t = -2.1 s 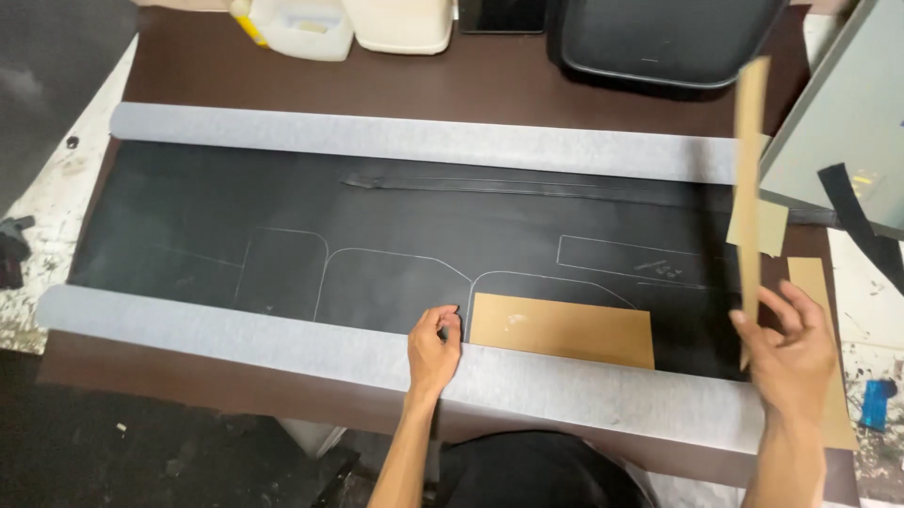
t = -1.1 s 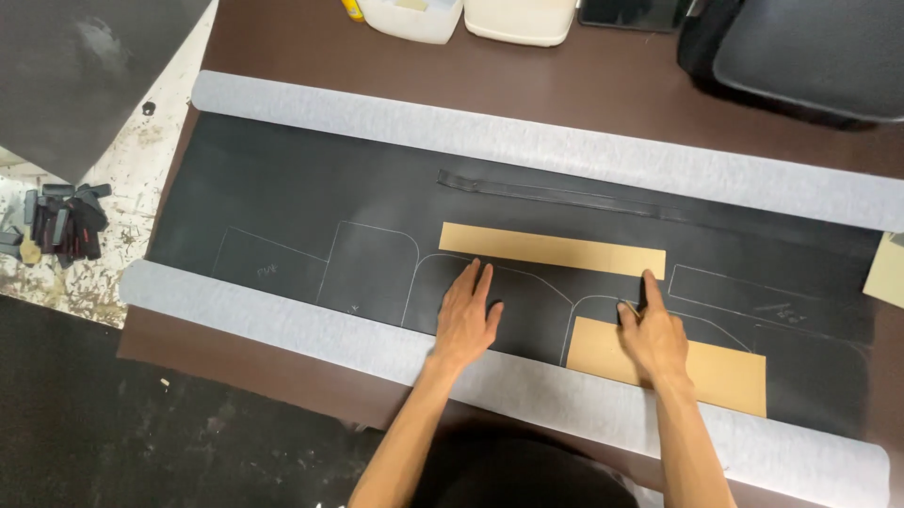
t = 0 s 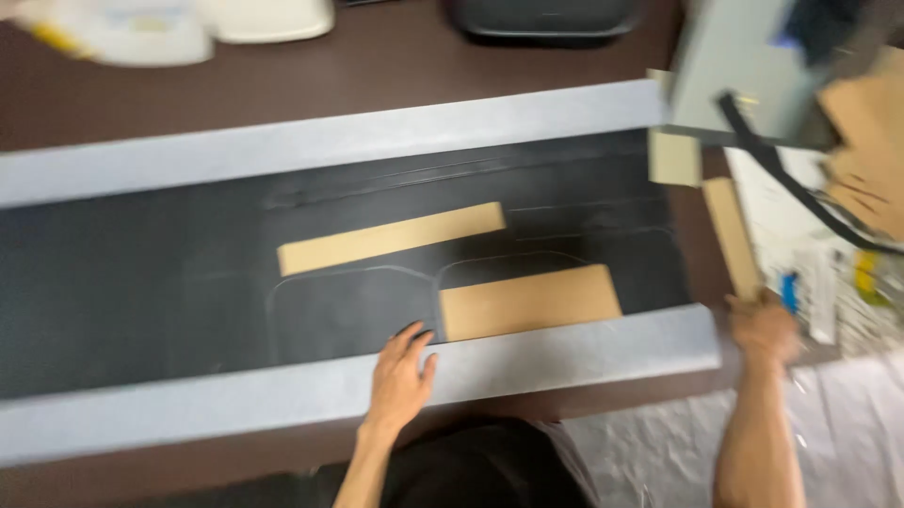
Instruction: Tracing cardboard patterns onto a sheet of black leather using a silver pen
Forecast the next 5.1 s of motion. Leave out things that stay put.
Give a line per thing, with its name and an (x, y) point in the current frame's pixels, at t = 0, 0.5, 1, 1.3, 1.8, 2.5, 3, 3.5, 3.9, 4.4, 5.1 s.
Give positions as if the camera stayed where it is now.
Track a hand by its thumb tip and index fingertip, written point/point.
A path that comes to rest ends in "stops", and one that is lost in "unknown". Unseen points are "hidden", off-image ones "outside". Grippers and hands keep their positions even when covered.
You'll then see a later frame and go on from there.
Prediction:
shorter narrow cardboard strip: (733, 240) (678, 214) (622, 188) (430, 213) (207, 303) (63, 312) (21, 323) (28, 325) (28, 327) (17, 329) (10, 332)
black leather sheet with grey curled edges: (332, 275) (332, 275) (332, 275) (332, 275) (332, 275) (332, 275) (332, 275) (332, 275) (332, 275) (332, 275) (313, 274)
thin silver marking pen: hidden hidden hidden hidden hidden (200, 295) (154, 302) (159, 297) (164, 292) (156, 296) (140, 301)
left hand: (433, 356)/(429, 335) (373, 360)/(363, 346) (293, 380)/(274, 372) (293, 378)/(272, 370) (254, 398)/(250, 380) (86, 349)/(80, 319) (57, 352)/(54, 326) (65, 352)/(56, 329) (59, 350)/(52, 329) (84, 368)/(77, 343) outside/(54, 501)

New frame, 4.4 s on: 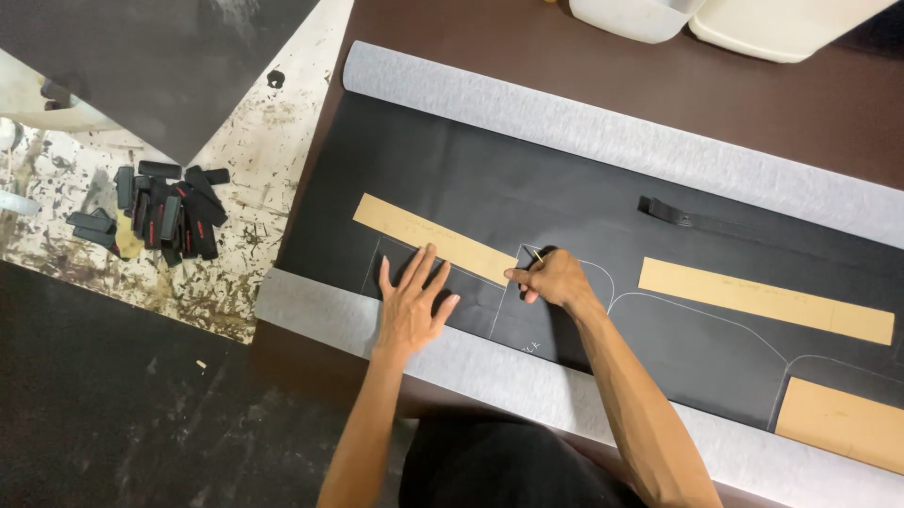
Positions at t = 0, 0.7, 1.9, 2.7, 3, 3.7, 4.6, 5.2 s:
shorter narrow cardboard strip: (436, 240) (435, 240) (441, 240) (436, 247) (514, 220) (760, 345) (780, 385) (775, 381)
black leather sheet with grey curled edges: (678, 310) (646, 287) (678, 310) (661, 298) stops
thin silver marking pen: (534, 255) (536, 258) (536, 257) (519, 257) (594, 263) outside (857, 389) (871, 378)
left hand: (458, 295)/(450, 267) (385, 411)/(396, 402) (408, 340)/(373, 311) (410, 336)/(374, 309) (408, 333)/(375, 306) (595, 338)/(586, 317) (687, 347)/(671, 325) (771, 345)/(764, 302)
right hand: (505, 276)/(520, 290) (505, 274)/(525, 295) (510, 275)/(521, 288) (504, 281)/(522, 264) (579, 274)/(587, 274) (891, 363)/(898, 380) (852, 411)/(851, 383) (877, 365)/(882, 333)

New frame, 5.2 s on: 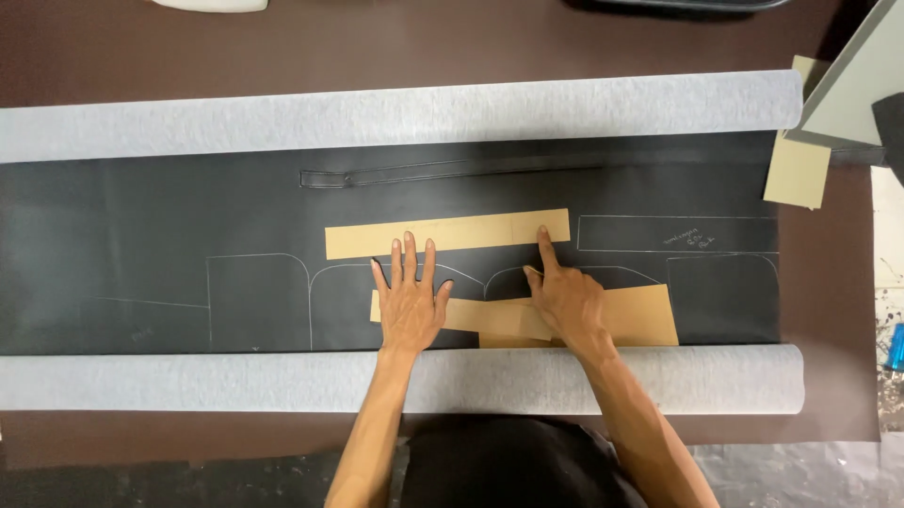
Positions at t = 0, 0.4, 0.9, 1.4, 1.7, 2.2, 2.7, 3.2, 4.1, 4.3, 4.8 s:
left hand: (449, 281)/(432, 242) (441, 283)/(429, 245) (338, 277)/(322, 246) (345, 278)/(327, 247) (350, 279)/(343, 250) (345, 280)/(339, 251) (330, 279)/(330, 254) stops
right hand: (529, 271)/(542, 235) (532, 276)/(543, 238) (536, 283)/(549, 236) (537, 284)/(548, 239) (538, 285)/(547, 244) (536, 288)/(549, 250) (537, 287)/(551, 246) (542, 289)/(558, 246) stops

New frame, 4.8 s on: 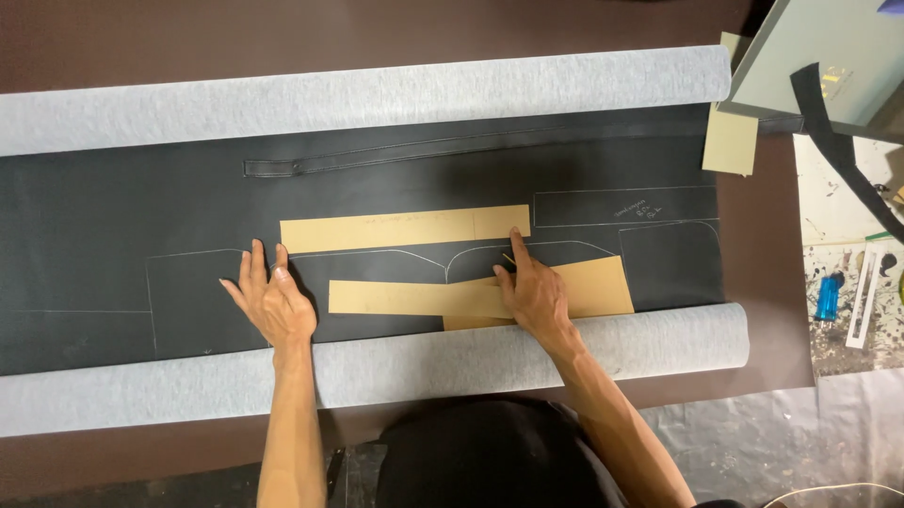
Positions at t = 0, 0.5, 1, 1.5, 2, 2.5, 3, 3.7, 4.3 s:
long narrow cardboard strip: (405, 229) (420, 261) stops
shorter narrow cardboard strip: (422, 299) (422, 299) (422, 299) (422, 299) (422, 299) (425, 339) (433, 340) (541, 347) (599, 243)
wide rectangular cardboard pattern: (540, 295) (540, 295) (540, 295) (540, 295) (540, 295) (541, 337) (553, 333) (573, 321) (573, 321)
black leather sheet with grey curled edges: (359, 254) (366, 265) (360, 252) (364, 264) (360, 266) (346, 271) stops
thin silver marking pen: (508, 260) (558, 315) (607, 371) (629, 346) (651, 321) (631, 301) hidden hidden (737, 232)
left hand: (279, 270)/(283, 247) (404, 341)/(360, 291) (417, 402)/(436, 361) (401, 431)/(429, 395) (438, 385)/(448, 353) (448, 353)/(451, 323) (463, 338)/(459, 333) (550, 355)/(552, 338) (532, 243)/(509, 219)
right hand: (499, 271)/(514, 232) (597, 344)/(616, 305) (623, 387)/(599, 347) (622, 424)/(598, 394) (651, 333)/(646, 311) (626, 317)/(622, 295) (574, 352)/(559, 324) (583, 344)/(594, 344) (693, 243)/(695, 242)

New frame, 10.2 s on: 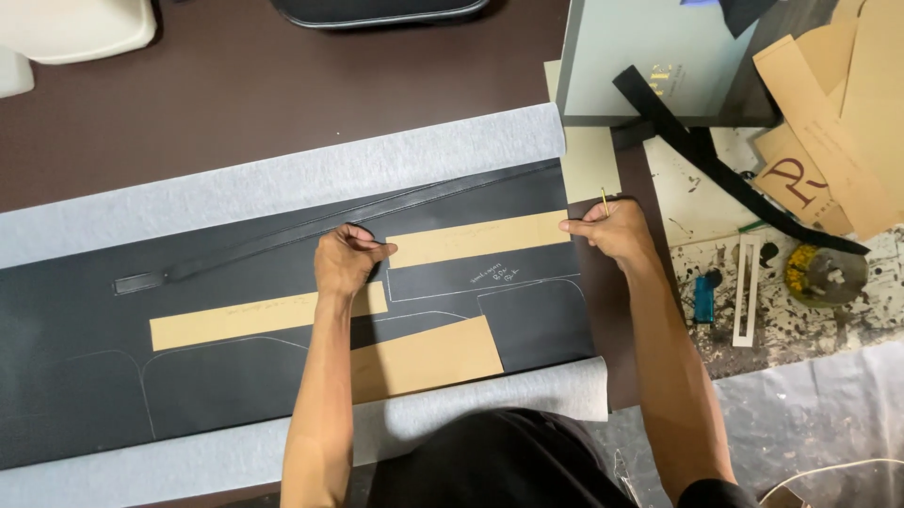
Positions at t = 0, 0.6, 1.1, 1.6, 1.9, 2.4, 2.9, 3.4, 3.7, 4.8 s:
thin silver marking pen: (605, 200) (604, 201) (605, 202) (605, 201) (604, 201) (572, 213) (534, 231) (534, 226) (534, 224) (388, 258)
left hand: (395, 252)/(371, 242) (394, 251)/(370, 242) (394, 251)/(371, 242) (395, 249)/(371, 241) (394, 250)/(371, 239) (407, 242)/(412, 243) (473, 281)/(470, 233) (497, 294)/(471, 240) (496, 302)/(477, 240) (496, 306)/(464, 263)
right hand: (563, 230)/(580, 232) (561, 229)/(580, 231) (562, 229)/(581, 231) (563, 229)/(581, 231) (564, 229)/(581, 232) (563, 227)/(565, 215) (523, 240)/(544, 233) (520, 240)/(542, 228) (521, 239)/(541, 228) (380, 248)/(374, 247)

